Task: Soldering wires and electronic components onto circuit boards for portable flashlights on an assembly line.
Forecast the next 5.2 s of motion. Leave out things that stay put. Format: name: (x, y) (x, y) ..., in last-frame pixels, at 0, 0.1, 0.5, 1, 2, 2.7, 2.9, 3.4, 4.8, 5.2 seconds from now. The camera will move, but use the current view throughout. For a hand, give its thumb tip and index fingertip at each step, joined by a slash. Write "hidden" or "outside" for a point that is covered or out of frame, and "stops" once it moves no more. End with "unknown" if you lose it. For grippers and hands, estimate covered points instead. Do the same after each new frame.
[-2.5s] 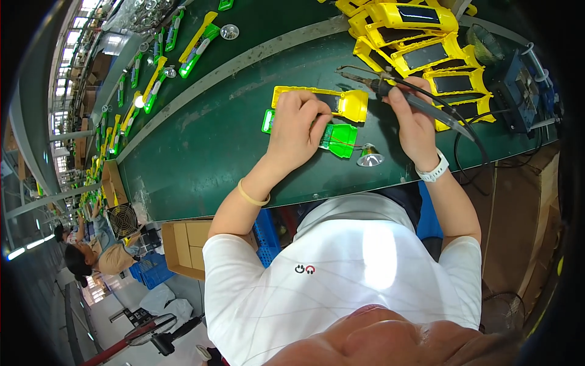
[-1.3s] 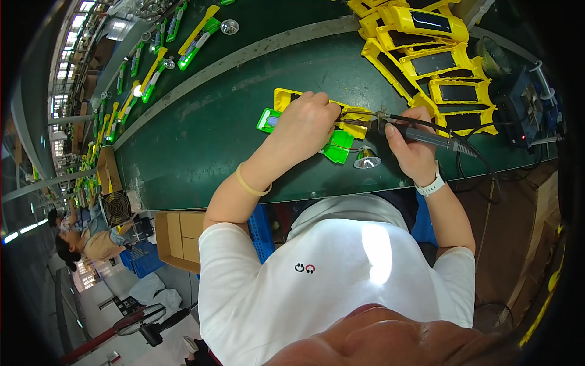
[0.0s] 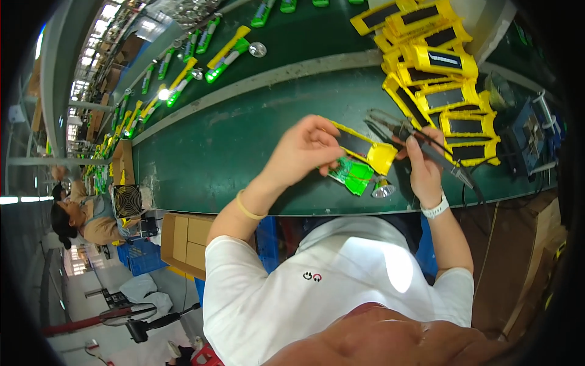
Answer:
soldering iron: (422, 146) (425, 146) (397, 151) (389, 150) (449, 147) (415, 153) (438, 167) (450, 166) (441, 159) (442, 157)
yellow flashlight shell with solar panel: (358, 145) (355, 143) (345, 134) (342, 134) (353, 142) (352, 137) (352, 140) stops
green flashlight body with circuit board: (346, 171) (331, 161) stops
yellow flashlight shell with solar panel: (407, 102) (407, 102) (407, 102) (407, 102) (396, 105) stops
left hand: (338, 153)/(336, 135) (328, 143)/(326, 124) (319, 137)/(322, 133) (318, 135)/(321, 132) (318, 132)/(321, 131) (325, 127)/(323, 126) (323, 129)/(322, 127) (326, 123)/(328, 115) (321, 134)/(320, 133) (324, 134)/(321, 130)
right hand: (408, 142)/(416, 132) (409, 142)/(422, 131) (376, 146)/(389, 140) (365, 148)/(377, 142) (446, 146)/(455, 131) (395, 146)/(406, 135) (424, 150)/(432, 143) (443, 158)/(448, 150) (439, 151)/(442, 141) (439, 149)/(439, 140)

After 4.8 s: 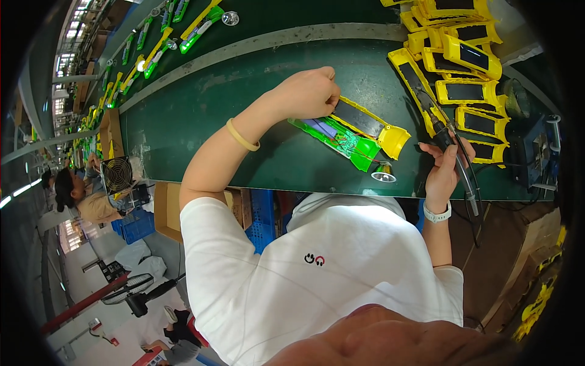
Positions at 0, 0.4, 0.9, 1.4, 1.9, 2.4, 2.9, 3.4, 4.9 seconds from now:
soldering iron: (452, 154) (454, 152) (454, 144) (452, 151) (450, 151) (425, 105) (446, 158) (429, 157) (431, 156)
yellow flashlight shell with solar panel: (362, 121) (363, 122) (352, 141) outside stops
green flashlight body with circuit board: (335, 138) (335, 138) (349, 160) (273, 8) stops
yellow flashlight shell with solar panel: (415, 86) (415, 86) (406, 84) (404, 90) (397, 94) (350, 81) (355, 85) stops
green flashlight body with circuit board: hidden hidden hidden outside outside (339, 112) (355, 119) stops
left hand: (329, 106)/(328, 105) (333, 107)/(329, 102) (318, 154)/(329, 137) outside outside (317, 120)/(324, 90) (336, 122)/(342, 119) (340, 123)/(342, 118) (339, 123)/(347, 116)
right hand: (453, 146)/(456, 135) (453, 144)/(453, 133) (458, 141)/(455, 130) (454, 152)/(453, 140) (450, 155)/(449, 143) (418, 96)/(413, 89) (443, 155)/(447, 145) (409, 146)/(421, 142) (416, 147)/(427, 143)

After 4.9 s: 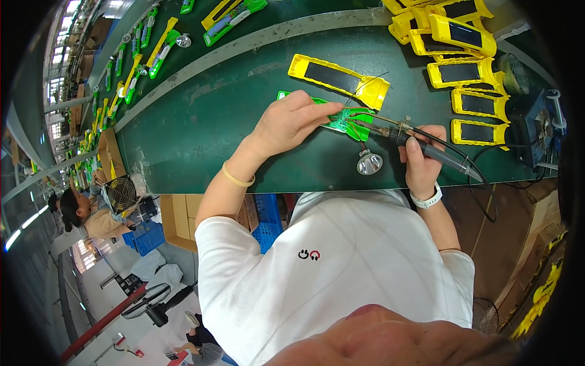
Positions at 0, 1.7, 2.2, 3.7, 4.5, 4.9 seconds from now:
soldering iron: (425, 148) (440, 92) (439, 118) (423, 116) (390, 115) (383, 117)
yellow flashlight shell with solar panel: (336, 80) (336, 80) (344, 93) (349, 99) (335, 88) (335, 87)
left hand: (323, 123)/(330, 115) (360, 110)/(355, 99) (349, 107)/(350, 106) (348, 108)/(351, 100) (309, 87)/(313, 83) (308, 86)/(312, 83)
right hand: (407, 140)/(419, 134) (436, 87)/(440, 76) (426, 115)/(437, 105) (408, 107)/(417, 100) (369, 108)/(385, 105) (360, 109)/(376, 104)

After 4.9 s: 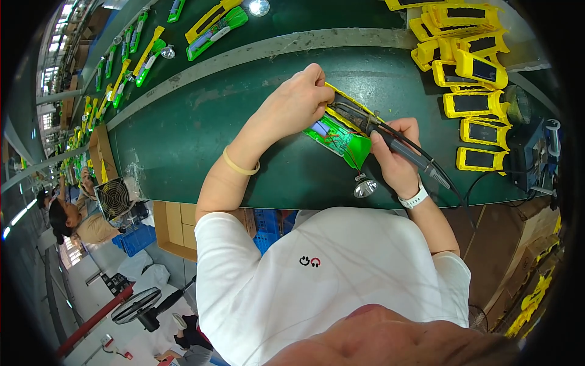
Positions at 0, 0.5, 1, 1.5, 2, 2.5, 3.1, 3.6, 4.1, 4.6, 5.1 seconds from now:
soldering iron: (395, 145) (441, 172) (452, 139) (452, 171) (457, 163) (452, 162) (451, 158) (469, 163) (449, 178) (439, 182) (436, 183)
yellow flashlight shell with solar panel: (349, 110) (365, 121) (372, 126) (364, 135) (318, 0) (306, 7) stops
green flashlight body with circuit board: (333, 137) (333, 137) (333, 137) (335, 142) (311, 17) (292, 24) stops
yellow flashlight shell with solar panel: (481, 159) (481, 159) (407, 126) (398, 115) (402, 104) (399, 111) (386, 115) (358, 111) stops
green flashlight body with circuit board: hidden hidden hidden hidden outside outside (233, 134) (352, 142) (361, 147) (365, 147) (366, 146)
green flashlight body with circuit board: hidden hidden hidden hidden outside outside (195, 131) stops
left hand: (320, 105)/(324, 102) (323, 104)/(327, 102) (317, 103)/(321, 100) (323, 114)/(329, 95) (295, 31)/(284, 11) outside (226, 151)/(217, 128) (295, 139)/(275, 108) (352, 166)/(360, 163) (360, 154)/(363, 149) (356, 154)/(363, 150)
right hand: (372, 135)/(388, 130) (431, 162)/(442, 152) (454, 138)/(457, 128) (456, 172)/(456, 155) (458, 162)/(455, 147) (456, 169)/(453, 154) (451, 154)/(446, 141) (477, 162)/(470, 148) (453, 177)/(453, 166) (425, 175)/(437, 170) (416, 175)/(430, 171)

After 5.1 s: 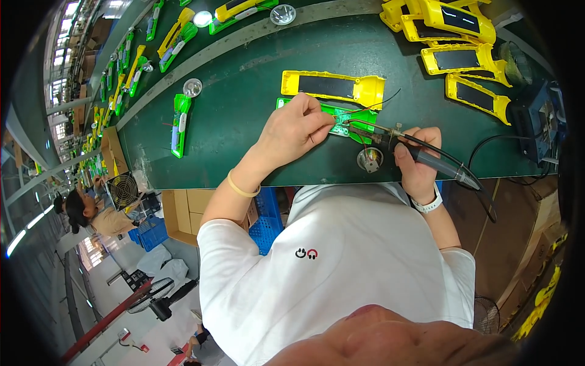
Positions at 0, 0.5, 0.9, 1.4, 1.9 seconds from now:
left hand: (326, 129)/(330, 124) (328, 128)/(329, 123) (301, 129)/(298, 117) (325, 132)/(333, 126) (322, 132)/(338, 125)
right hand: (395, 147)/(412, 141) (408, 148)/(421, 140) (414, 148)/(424, 140) (412, 151)/(422, 143) (401, 152)/(416, 146)

